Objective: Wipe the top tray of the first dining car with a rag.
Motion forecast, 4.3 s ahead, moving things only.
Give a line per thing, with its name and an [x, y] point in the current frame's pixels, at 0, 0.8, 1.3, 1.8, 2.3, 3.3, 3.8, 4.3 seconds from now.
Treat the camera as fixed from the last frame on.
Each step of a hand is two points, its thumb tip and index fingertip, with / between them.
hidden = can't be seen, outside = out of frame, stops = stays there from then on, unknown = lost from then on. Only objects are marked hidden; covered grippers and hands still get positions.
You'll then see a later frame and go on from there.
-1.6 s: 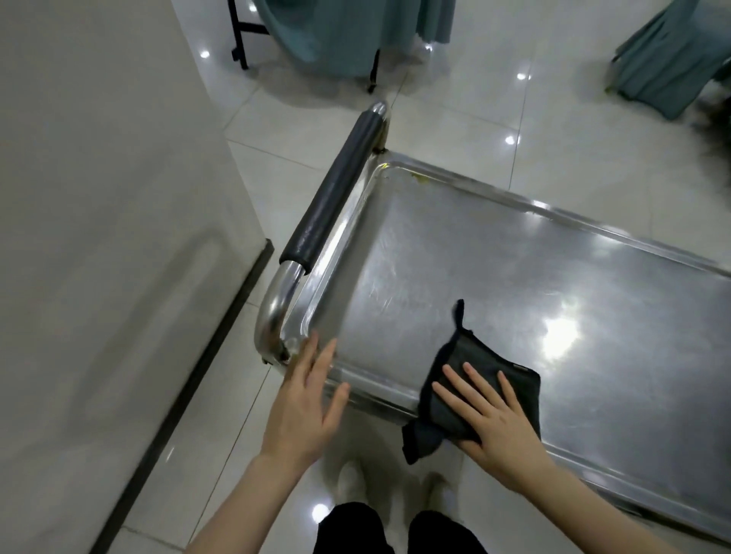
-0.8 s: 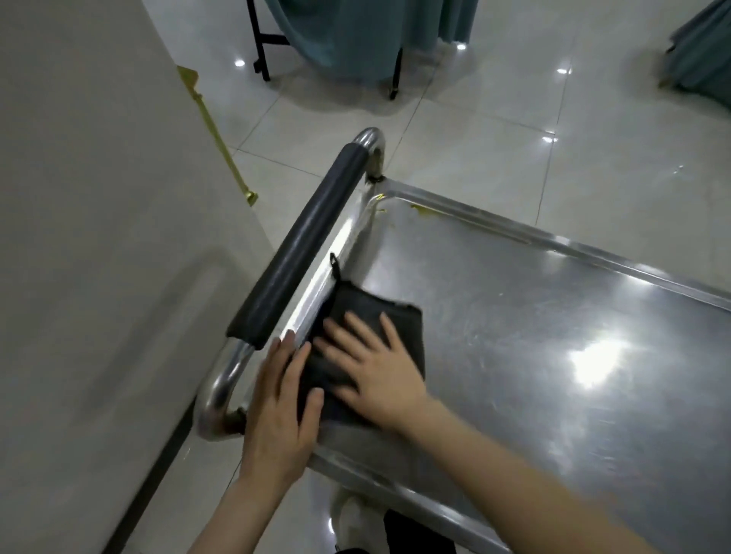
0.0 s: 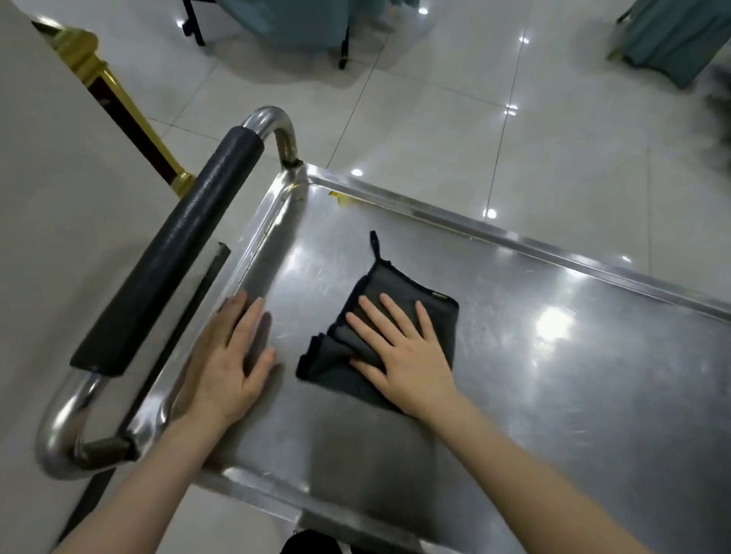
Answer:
black rag: [386, 334] [528, 401] [505, 344] outside outside [621, 291] [705, 336] [581, 288]
left hand: [274, 346]/[258, 301] [367, 355]/[368, 316] [457, 344]/[446, 301] [605, 401]/[589, 359] [595, 376]/[571, 338] [574, 365]/[560, 326] [576, 358]/[557, 329] [460, 329]/[455, 296]
right hand: [356, 357]/[355, 314] [494, 411]/[504, 367] [467, 340]/[486, 308] outside [707, 375]/[719, 344] [604, 281]/[601, 265] [671, 322]/[683, 287] [556, 285]/[552, 252]

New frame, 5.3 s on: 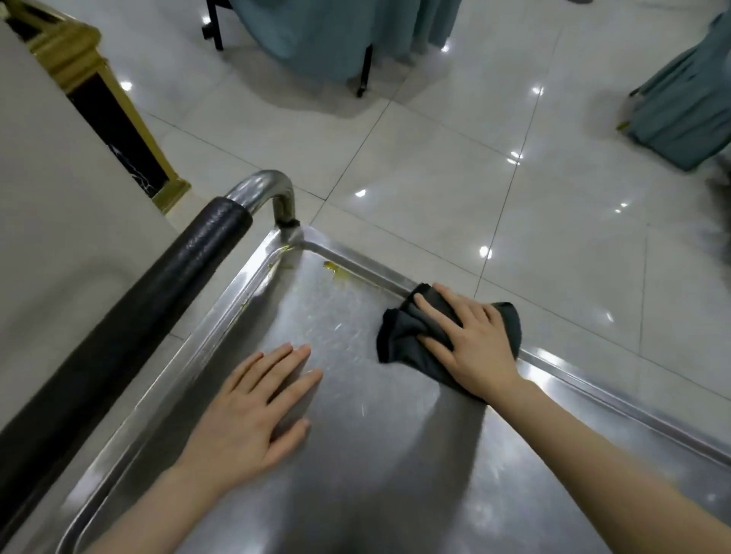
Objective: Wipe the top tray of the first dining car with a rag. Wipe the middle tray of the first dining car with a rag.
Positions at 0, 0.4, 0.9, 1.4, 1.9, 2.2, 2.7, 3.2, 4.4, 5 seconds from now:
black rag: [448, 337] [368, 304] [283, 292] [284, 296] [317, 287] [438, 356] [335, 301] outside outside outside
left hand: [305, 419]/[315, 369] [279, 401]/[282, 361] [261, 396]/[250, 340] [255, 383]/[240, 332] [271, 392]/[267, 342] [273, 391]/[268, 342] [265, 394]/[261, 345] outside/[319, 551] outside outside/[236, 553]
right hand: [424, 334]/[419, 297] [341, 319]/[338, 280] [242, 315]/[237, 270] [233, 322]/[232, 275] [286, 298]/[292, 257] [406, 347]/[420, 311] [303, 310]/[309, 270] outside/[528, 544] outside outside/[296, 552]

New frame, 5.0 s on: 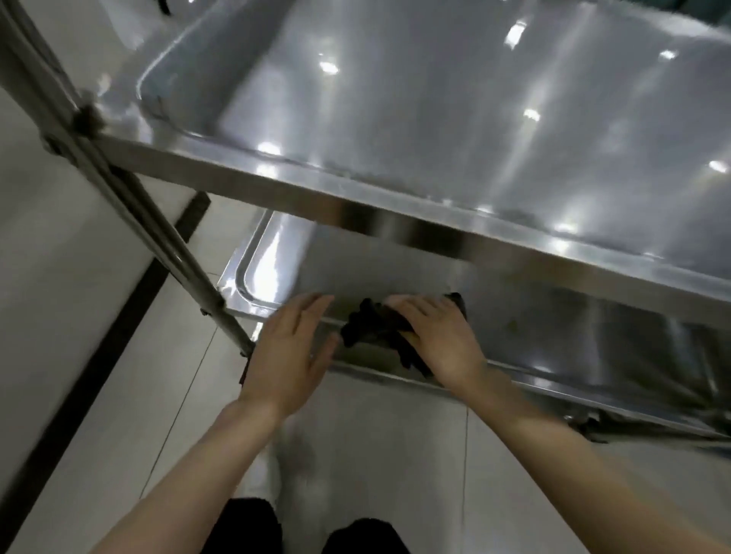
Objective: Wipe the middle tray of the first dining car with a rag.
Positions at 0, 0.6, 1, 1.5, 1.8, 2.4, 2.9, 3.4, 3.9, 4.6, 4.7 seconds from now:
black rag: [400, 331] [386, 316] [353, 297] [308, 238] [297, 277] [301, 270] [360, 307] [391, 272] [462, 244] [504, 262] [501, 309]
left hand: [332, 335]/[326, 302] [315, 332]/[312, 301] [293, 334]/[288, 303] [274, 327]/[266, 300] [267, 322]/[260, 291] [281, 321]/[274, 285] [307, 302]/[310, 277] [339, 307]/[332, 278] [374, 321]/[368, 291] [444, 331]/[454, 291] [442, 331]/[452, 291]
right hand: [398, 328]/[389, 303] [368, 319]/[357, 288] [329, 290]/[317, 269] [280, 235]/[273, 214] [268, 275]/[249, 257] [279, 262]/[265, 242] [340, 306]/[328, 281] [367, 260]/[360, 238] [436, 231]/[438, 215] [480, 251]/[480, 232] [480, 301]/[473, 277]

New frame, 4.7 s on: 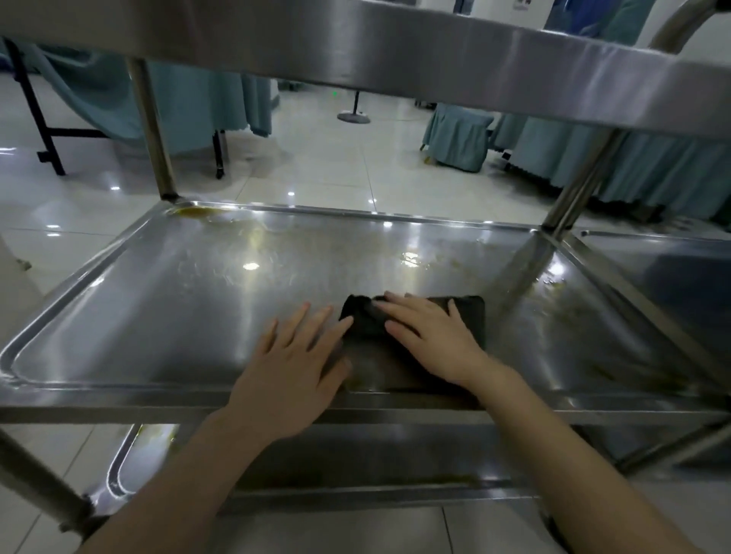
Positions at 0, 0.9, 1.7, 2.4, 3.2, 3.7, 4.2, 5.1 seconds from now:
black rag: [417, 324] [444, 375] [481, 300] [514, 282] [561, 314] [571, 273] [625, 318] [534, 287]
left hand: [342, 359]/[348, 310] [318, 337]/[330, 300] [468, 361]/[457, 317] [497, 354]/[471, 313] [516, 358]/[479, 324] [540, 356]/[502, 320] [533, 359]/[501, 326] [441, 362]/[420, 337]
right hand: [388, 319]/[374, 297] [424, 364]/[406, 349] [456, 289]/[445, 276] [488, 272]/[477, 260] [539, 309]/[519, 293] [550, 267]/[538, 258] [598, 303]/[584, 288] [504, 280]/[498, 268]

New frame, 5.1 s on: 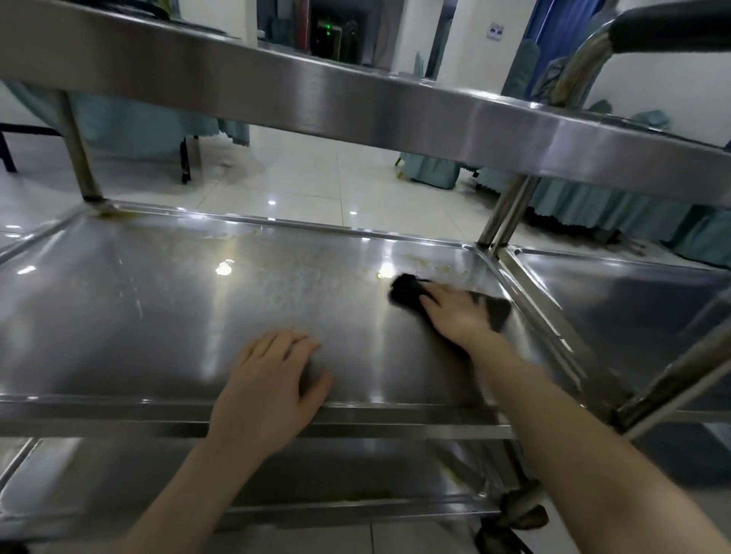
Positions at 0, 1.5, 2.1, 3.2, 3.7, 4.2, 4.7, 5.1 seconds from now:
black rag: [450, 303] [227, 284] [265, 284] [2, 295] [55, 284] [62, 357] [162, 399] [87, 408]
left hand: [325, 376]/[316, 350] [11, 351]/[44, 304] outside outside outside outside outside outside
right hand: [421, 294]/[420, 282] [189, 275]/[200, 263] [229, 272]/[240, 266] outside outside [13, 368]/outside [135, 387]/[119, 382] [44, 442]/[42, 397]

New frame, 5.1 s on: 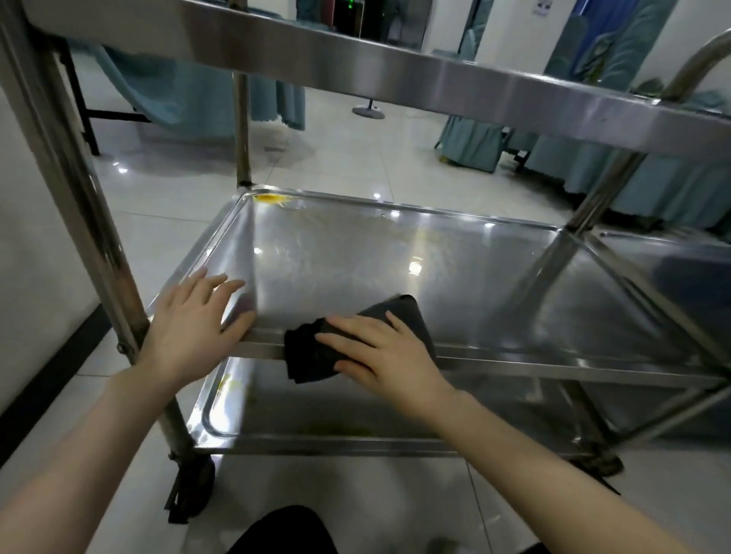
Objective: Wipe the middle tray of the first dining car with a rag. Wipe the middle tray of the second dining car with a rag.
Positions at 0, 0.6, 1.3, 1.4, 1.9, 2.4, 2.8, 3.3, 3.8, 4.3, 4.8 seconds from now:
black rag: [360, 340] [429, 347] [504, 356] [580, 360] [565, 359] [607, 360] [657, 330] [598, 334] [651, 348] outside outside
left hand: [248, 309]/[237, 282] [342, 311]/[331, 291] [370, 312]/[346, 297] [414, 331]/[398, 312] [487, 330]/[495, 306] [520, 339]/[533, 310] [536, 340]/[530, 316] [540, 339]/[536, 333] [556, 337]/[535, 329] unknown
right hand: [341, 361]/[324, 332] [406, 361]/[401, 333] [486, 363]/[479, 340] [560, 363]/[552, 344] [549, 365]/[537, 347] [584, 358]/[564, 345] [638, 312]/[629, 302] [569, 333]/[557, 309] [653, 340]/[617, 313] outside outside

